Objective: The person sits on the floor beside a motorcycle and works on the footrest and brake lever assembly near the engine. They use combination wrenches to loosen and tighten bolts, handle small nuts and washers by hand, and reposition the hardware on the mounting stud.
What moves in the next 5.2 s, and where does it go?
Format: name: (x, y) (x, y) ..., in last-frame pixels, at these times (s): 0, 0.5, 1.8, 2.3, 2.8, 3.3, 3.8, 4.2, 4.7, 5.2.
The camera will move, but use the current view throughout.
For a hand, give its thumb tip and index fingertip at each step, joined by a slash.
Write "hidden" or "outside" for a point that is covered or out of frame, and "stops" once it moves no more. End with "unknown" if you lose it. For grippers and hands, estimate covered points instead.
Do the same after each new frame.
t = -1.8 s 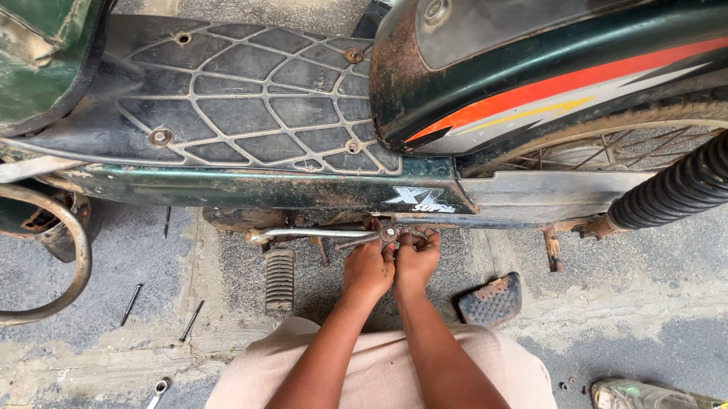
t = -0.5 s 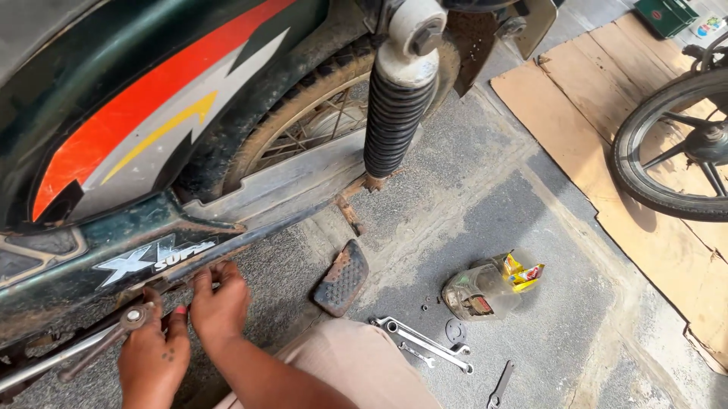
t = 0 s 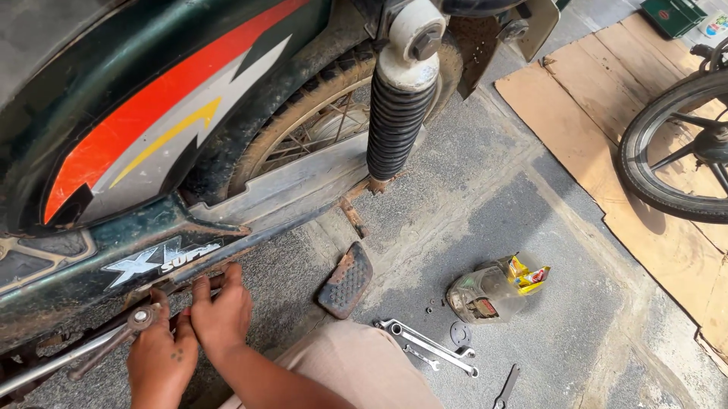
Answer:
small thin metal wrench: hidden hidden hidden hidden (220, 282) hidden hidden hidden (213, 303) hidden
left hand: (186, 313)/(154, 293) (184, 316)/(151, 296) (187, 320)/(164, 313) (186, 319)/(160, 301) (189, 318)/(168, 310) (188, 321)/(166, 300) (190, 320)/(186, 312) (191, 323)/(173, 300) (193, 323)/(197, 321) (193, 321)/(199, 324)
right hand: (204, 278)/(217, 276) (202, 275)/(197, 280) (208, 280)/(200, 287) (203, 284)/(214, 289) (204, 283)/(210, 286) (207, 281)/(214, 273) (208, 283)/(217, 286) (216, 279)/(223, 282) (220, 278)/(214, 290) (220, 276)/(219, 284)

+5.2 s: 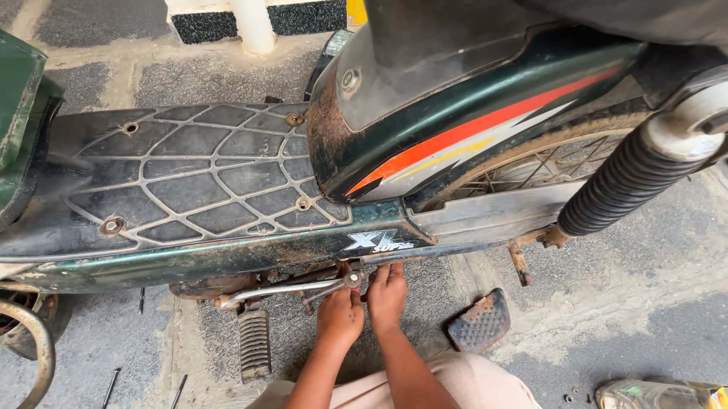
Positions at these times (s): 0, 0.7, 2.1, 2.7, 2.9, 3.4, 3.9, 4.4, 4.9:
small thin metal wrench: hidden hidden hidden hidden hidden (378, 279) (386, 273) (392, 274) (393, 274)
left hand: (354, 291)/(354, 295) (353, 297)/(353, 297) (354, 296)/(349, 279) (355, 298)/(347, 273) (354, 296)/(343, 268) (354, 297)/(349, 279) (359, 297)/(356, 293) (359, 302)/(354, 298) (357, 303)/(349, 283)

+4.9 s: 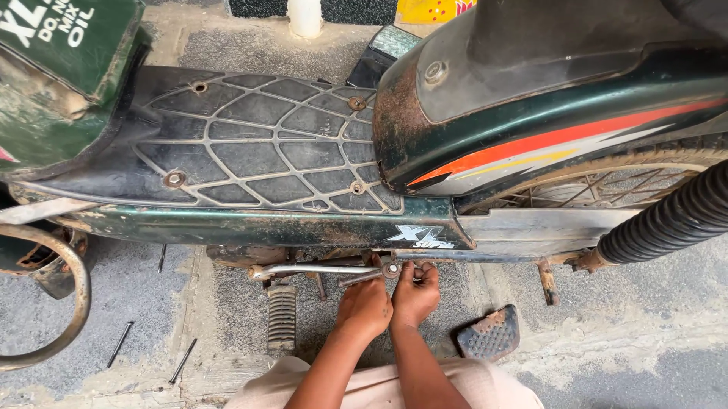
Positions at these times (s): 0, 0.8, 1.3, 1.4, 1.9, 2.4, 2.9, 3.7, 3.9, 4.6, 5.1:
left hand: (381, 295)/(373, 274) (381, 300)/(376, 282) (382, 299)/(373, 264) (382, 298)/(375, 271) (384, 298)/(371, 265) (382, 294)/(377, 283) (383, 295)/(379, 288) (384, 294)/(376, 286) (385, 295)/(373, 264) (383, 296)/(378, 286) (384, 297)/(372, 262)

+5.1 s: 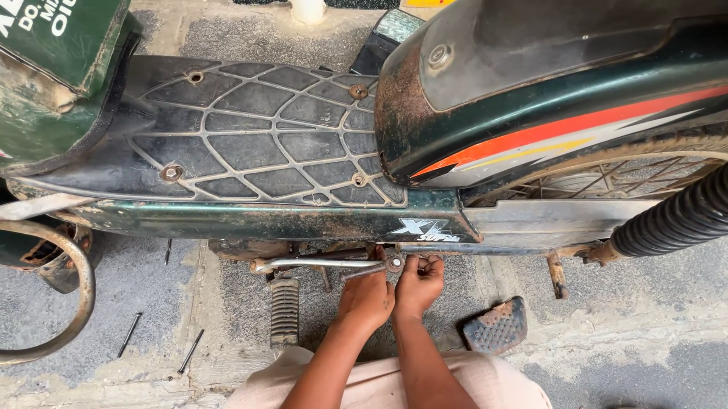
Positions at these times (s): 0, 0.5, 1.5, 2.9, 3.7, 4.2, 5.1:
left hand: (388, 287)/(376, 252) (387, 287)/(377, 264) (387, 283)/(379, 267) (387, 283)/(380, 287) (388, 284)/(382, 286) (387, 284)/(380, 290) (387, 283)/(380, 274)

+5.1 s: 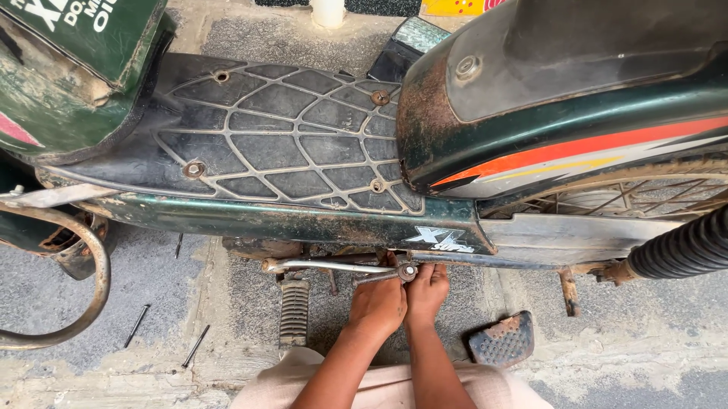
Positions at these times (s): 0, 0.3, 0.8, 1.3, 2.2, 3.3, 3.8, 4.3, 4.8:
left hand: (399, 288)/(392, 278) (400, 289)/(393, 279) (398, 287)/(391, 286) (400, 289)/(389, 264) (400, 289)/(393, 284) (402, 291)/(393, 256) (402, 288)/(388, 256) (402, 288)/(390, 261) (402, 291)/(393, 264)

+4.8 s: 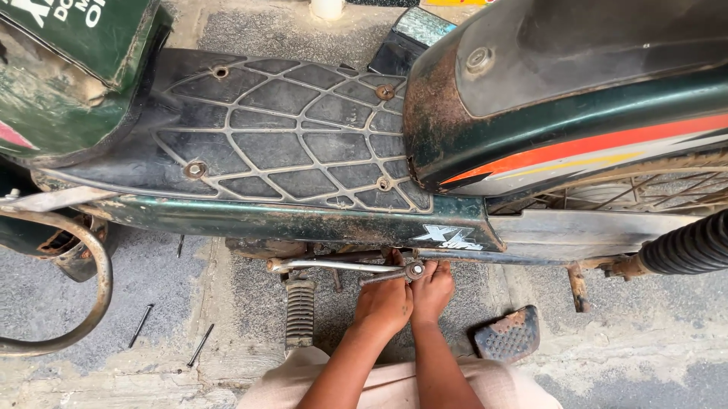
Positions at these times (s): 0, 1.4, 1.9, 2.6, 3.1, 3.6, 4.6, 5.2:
small thin metal wrench: hidden hidden (436, 271) (436, 269) hidden hidden (451, 270) (540, 318)
left hand: (404, 288)/(395, 260) (407, 280)/(391, 249) (409, 281)/(392, 249) (407, 282)/(391, 254) (406, 281)/(400, 278) (405, 283)/(401, 282) (403, 290)/(388, 255) (415, 321)/(400, 278)
right hand: (433, 259)/(429, 270) (426, 258)/(426, 270) (428, 259)/(432, 268) (429, 258)/(424, 267) (426, 257)/(421, 264) (427, 257)/(421, 267) (444, 261)/(440, 260) (554, 293)/(546, 291)

